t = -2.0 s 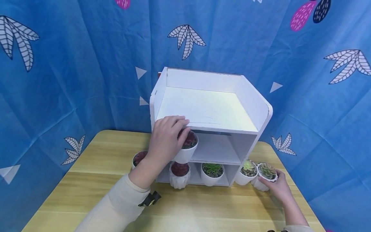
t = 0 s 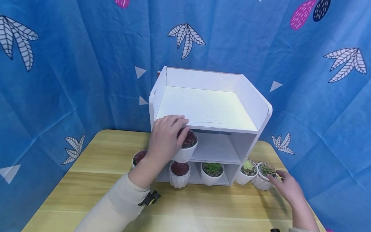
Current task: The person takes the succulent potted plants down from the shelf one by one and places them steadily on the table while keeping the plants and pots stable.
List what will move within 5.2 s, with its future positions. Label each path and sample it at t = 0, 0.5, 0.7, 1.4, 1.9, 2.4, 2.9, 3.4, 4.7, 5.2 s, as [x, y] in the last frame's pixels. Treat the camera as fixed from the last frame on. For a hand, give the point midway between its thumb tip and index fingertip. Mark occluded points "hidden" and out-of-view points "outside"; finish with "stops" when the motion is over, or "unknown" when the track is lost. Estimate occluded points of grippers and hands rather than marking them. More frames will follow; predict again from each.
right hand: [273, 173] [273, 171] [272, 171] [268, 165] [267, 160] [262, 157] [259, 152] [257, 147] [246, 133] [241, 129]

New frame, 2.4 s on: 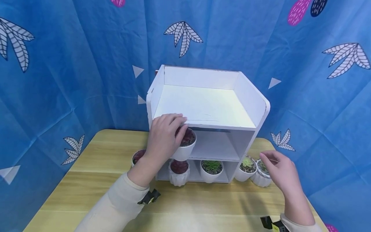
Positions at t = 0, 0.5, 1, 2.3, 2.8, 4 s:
right hand: [261, 154] [257, 150] [255, 145] [243, 131] [239, 126] [221, 124]

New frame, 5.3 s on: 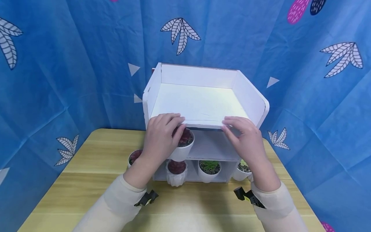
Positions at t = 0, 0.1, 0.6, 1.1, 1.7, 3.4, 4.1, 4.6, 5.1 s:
red succulent in smooth white pot: [183, 144] [183, 144] [183, 144] [183, 144] [183, 144] [183, 144] [178, 139] stops
left hand: [183, 123] [182, 123] [180, 119] [176, 125] [168, 131] [170, 135] [172, 135] stops

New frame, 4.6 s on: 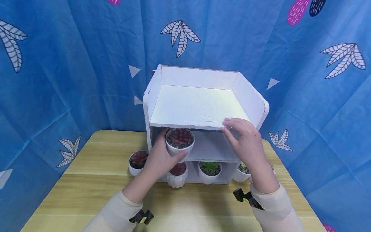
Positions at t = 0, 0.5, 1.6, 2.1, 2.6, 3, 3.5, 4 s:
red succulent in smooth white pot: [180, 143] [180, 143] [179, 144] [177, 145] [176, 147] [173, 149] [169, 150] [163, 151]
left hand: [175, 138] [176, 139] [175, 140] [173, 141] [171, 144] [169, 146] [165, 149] [159, 149]

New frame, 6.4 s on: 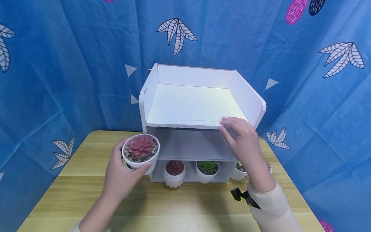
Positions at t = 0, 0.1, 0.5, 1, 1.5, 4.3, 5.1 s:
red succulent in smooth white pot: [141, 153] [140, 153] [135, 155] [125, 153] [114, 153] [111, 160] [113, 161]
left hand: [137, 151] [136, 151] [130, 152] [120, 151] [108, 150] [105, 157] [107, 158]

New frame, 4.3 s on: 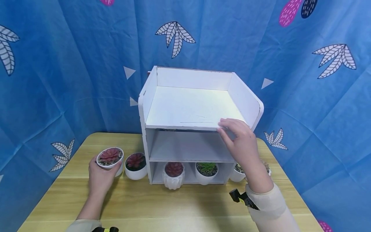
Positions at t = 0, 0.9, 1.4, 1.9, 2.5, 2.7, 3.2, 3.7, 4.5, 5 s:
left hand: [105, 159] [107, 160] [107, 160] [107, 161] [104, 160] [104, 158] [104, 153] [108, 149] [117, 144] [127, 139]

